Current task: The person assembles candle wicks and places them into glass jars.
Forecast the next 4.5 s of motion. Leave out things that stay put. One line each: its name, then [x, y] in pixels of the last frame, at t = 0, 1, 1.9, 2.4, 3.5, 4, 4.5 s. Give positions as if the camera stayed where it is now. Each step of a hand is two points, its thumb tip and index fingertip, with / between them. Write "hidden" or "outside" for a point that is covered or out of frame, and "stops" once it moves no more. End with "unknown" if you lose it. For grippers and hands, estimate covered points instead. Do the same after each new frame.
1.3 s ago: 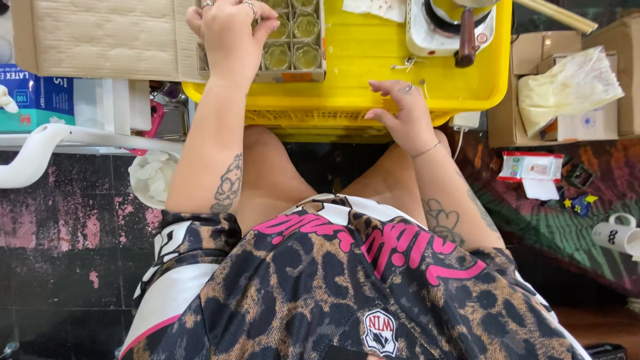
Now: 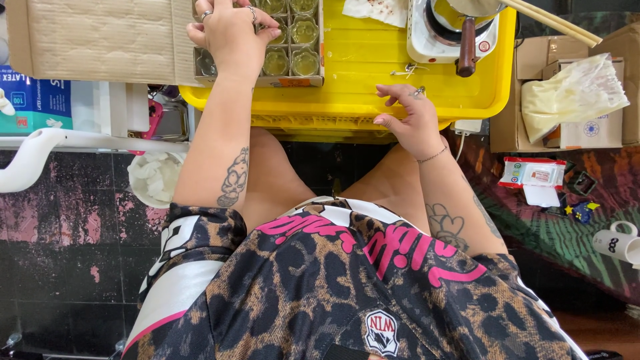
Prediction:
short white candle wick with metal tab: [399, 73] [399, 73] [399, 73] [398, 71] [385, 92] stops
left hand: [278, 30]/[273, 23] [274, 31]/[268, 19] [344, 103]/[348, 96] [349, 108]/[354, 100] [384, 102]/[383, 86] [382, 92]/[378, 82] [380, 92]/[376, 85]
right hand: [372, 121]/[380, 87] [373, 120]/[382, 87] [405, 80]/[417, 71] [398, 76]/[405, 76] [391, 90]/[394, 88] [390, 90]/[399, 95] [392, 92]/[399, 97]

